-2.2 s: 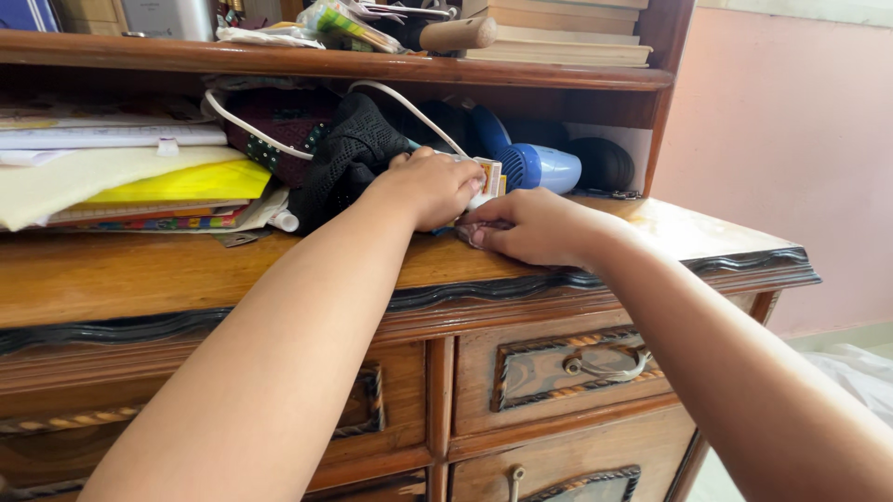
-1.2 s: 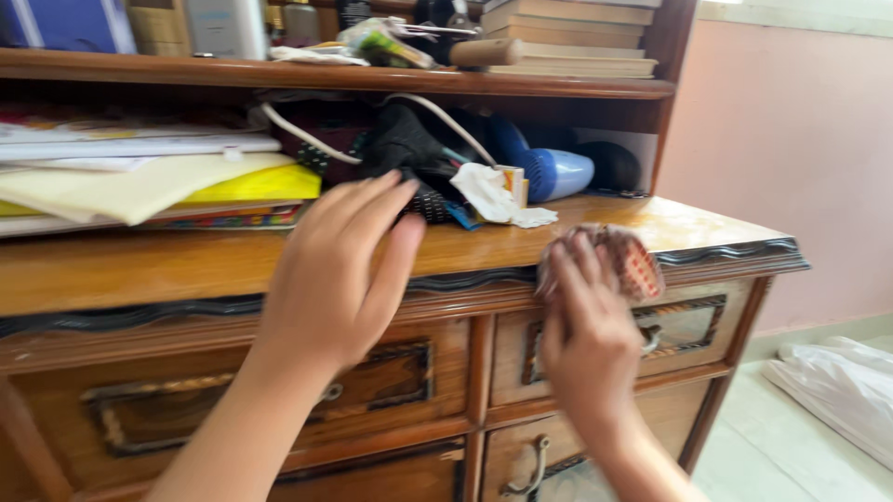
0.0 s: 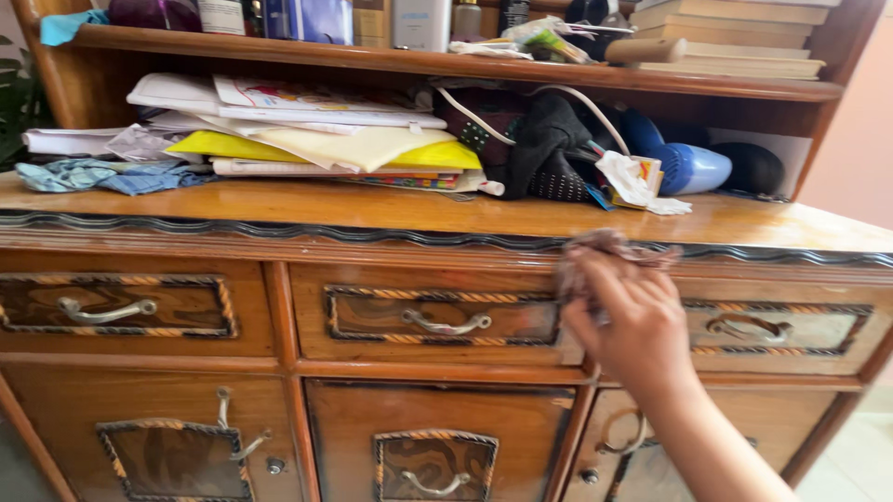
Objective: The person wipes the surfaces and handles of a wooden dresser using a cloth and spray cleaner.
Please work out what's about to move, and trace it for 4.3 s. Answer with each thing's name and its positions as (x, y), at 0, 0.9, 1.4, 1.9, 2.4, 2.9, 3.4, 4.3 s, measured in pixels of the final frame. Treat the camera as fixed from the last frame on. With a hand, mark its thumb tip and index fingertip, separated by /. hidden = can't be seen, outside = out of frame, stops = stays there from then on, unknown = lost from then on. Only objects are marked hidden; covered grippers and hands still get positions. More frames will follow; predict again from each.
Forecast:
brown patterned cleaning cloth: (607, 268) outside outside outside stops
blue spray cleaner bottle: hidden outside outside outside outside (522, 400) (453, 408) (497, 460)
left hand: (338, 491)/(315, 453) outside outside outside outside/(643, 471) (583, 421)/(531, 315) (501, 430)/(457, 326) outside/(478, 404)
right hand: (583, 294)/(581, 253) outside outside outside (750, 481)/(768, 450) (505, 310)/(520, 315) (435, 328)/(459, 330) (481, 420)/(495, 400)

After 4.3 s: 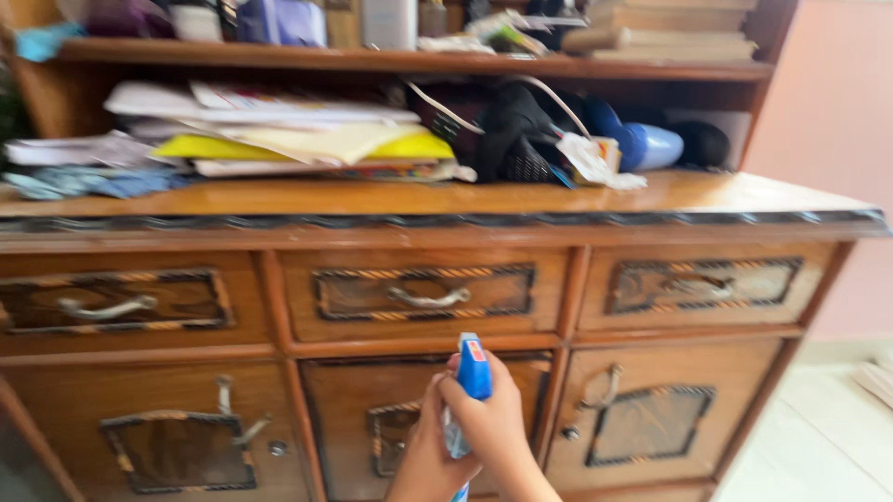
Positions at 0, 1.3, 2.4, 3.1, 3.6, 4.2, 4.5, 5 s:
brown patterned cleaning cloth: (602, 500) (602, 500) (602, 500) outside outside (477, 254) (440, 202) (517, 214)
blue spray cleaner bottle: (463, 416) outside outside outside stops
left hand: (488, 447)/(442, 365) outside/(722, 487) (644, 499)/(628, 483) outside outside/(509, 501) (396, 324)/(376, 282) (362, 262)/(325, 201) (351, 268)/(317, 215)
right hand: (443, 376)/(456, 359) (743, 492)/(770, 490) (750, 486)/(794, 476) outside/(571, 496) outside/(534, 493) (483, 287)/(474, 250) (402, 228)/(388, 186) (514, 255)/(496, 216)

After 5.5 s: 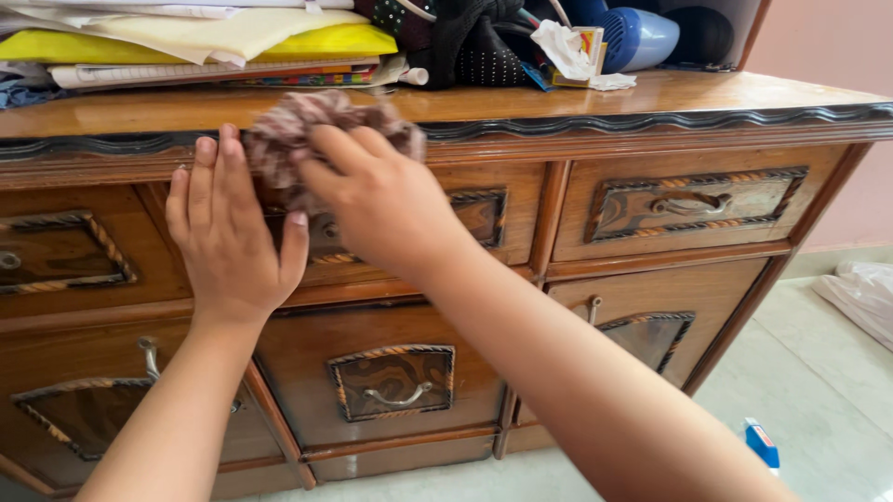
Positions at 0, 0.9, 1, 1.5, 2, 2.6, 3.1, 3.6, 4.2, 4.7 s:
brown patterned cleaning cloth: (318, 139) (486, 128) (506, 124) (317, 129) (155, 132) outside outside outside outside outside
left hand: (294, 209)/(231, 145) (223, 223)/(171, 160) (223, 221)/(166, 158) (211, 227)/(152, 162) (93, 227)/(6, 162) outside outside outside outside outside
right hand: (337, 194)/(305, 153) (508, 184)/(471, 147) (520, 187)/(491, 146) (342, 181)/(272, 124) (167, 178)/(99, 136) outside outside outside outside outside

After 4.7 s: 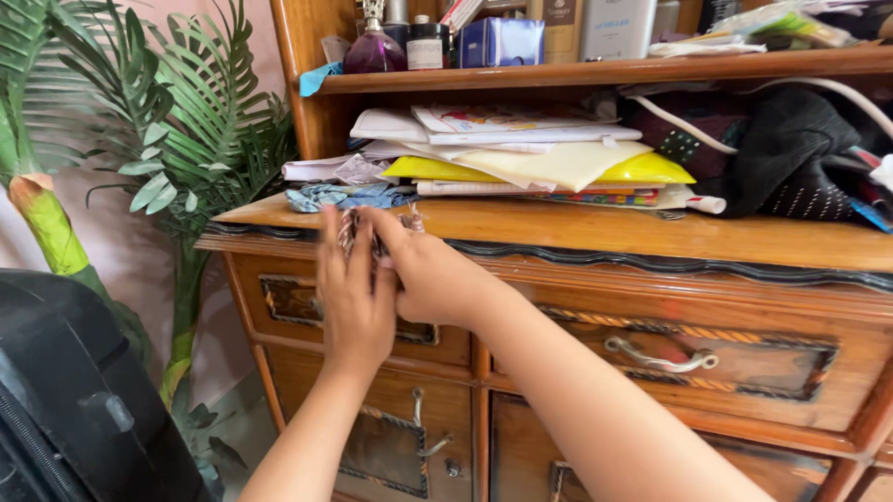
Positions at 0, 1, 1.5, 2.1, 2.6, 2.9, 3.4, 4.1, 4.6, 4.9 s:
brown patterned cleaning cloth: (374, 234) (334, 248) (241, 233) (215, 240) (230, 225) (223, 223) (223, 223) (229, 217) (404, 212) (340, 199)
crumpled blue cloth: (349, 197) (349, 197) (349, 197) (349, 197) (349, 197) (349, 197) (347, 140) (619, 91) (579, 103) (577, 99)
left hand: (388, 258)/(361, 219) (374, 241)/(350, 209) (266, 219)/(247, 202) (240, 224)/(233, 218) (266, 212)/(270, 219) (253, 202)/(253, 207) (255, 202)/(255, 201) (264, 197)/(268, 193) (414, 205)/(400, 202) (347, 198)/(339, 210)
right hand: (393, 284)/(370, 203) (474, 198)/(500, 222) (465, 206)/(481, 209) (429, 207)/(447, 212) (430, 201)/(448, 210) (384, 212)/(372, 202) (373, 163)/(379, 141) (604, 121)/(616, 113) (581, 110)/(599, 101) (587, 111)/(602, 106)

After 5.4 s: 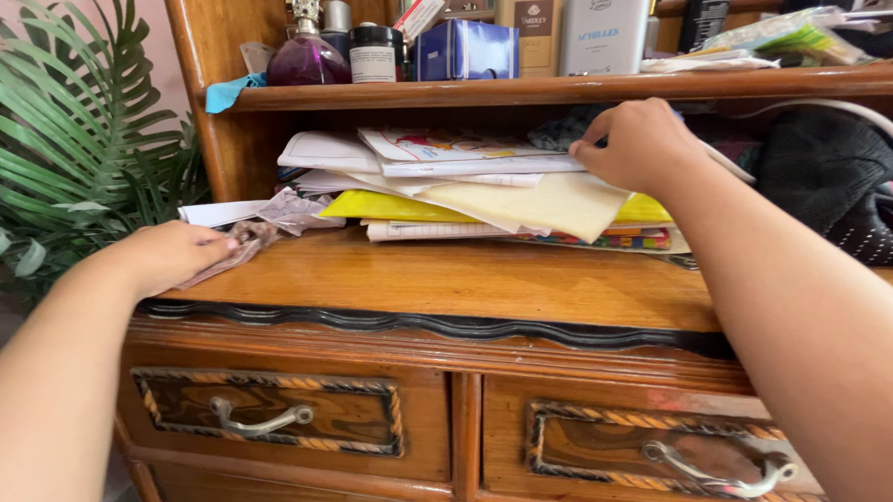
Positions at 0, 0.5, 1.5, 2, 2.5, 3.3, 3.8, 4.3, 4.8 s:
brown patterned cleaning cloth: (230, 248) (185, 247) (96, 249) (158, 289) (324, 305) (508, 303) (269, 273) (204, 241) (250, 242)
left hand: (233, 251)/(226, 266) (204, 237)/(153, 251) (100, 266)/(95, 286) (170, 288)/(166, 299) (342, 311)/(333, 300) (495, 307)/(484, 285) (256, 287)/(244, 298) (193, 237)/(182, 247) (213, 277)/(213, 277)
right hand: (576, 151)/(594, 145) (546, 188)/(557, 187) (538, 233)/(549, 225) (541, 224)/(555, 221) (540, 220)/(557, 218) (562, 193)/(568, 190) (551, 210)/(560, 204) (565, 201)/(579, 187) (550, 211)/(566, 212)

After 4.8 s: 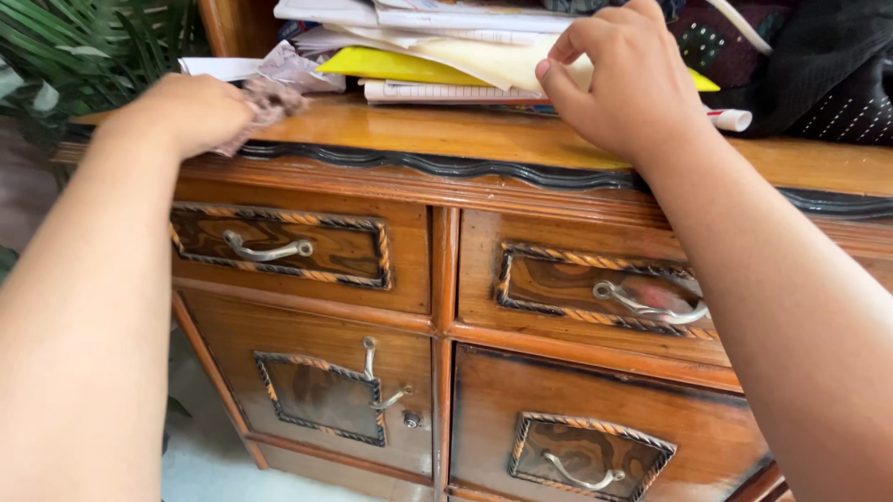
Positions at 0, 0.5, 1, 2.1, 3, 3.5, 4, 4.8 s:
brown patterned cleaning cloth: (260, 109) (257, 112) (109, 90) (305, 138) (491, 302) (498, 314) (550, 335) (790, 379)
left hand: (227, 141)/(227, 142) (251, 113)/(234, 138) (104, 94)/(118, 105) (338, 184)/(315, 150) (486, 350)/(496, 321) (486, 382)/(482, 363) (447, 346)/(420, 285) (457, 301)/(437, 246)
right hand: (552, 69)/(568, 73) (566, 73)/(579, 78) (559, 80)/(567, 84) (577, 57)/(591, 64) (593, 59)/(604, 58) (464, 387)/(450, 323) (526, 391)/(506, 343) (734, 404)/(740, 373)

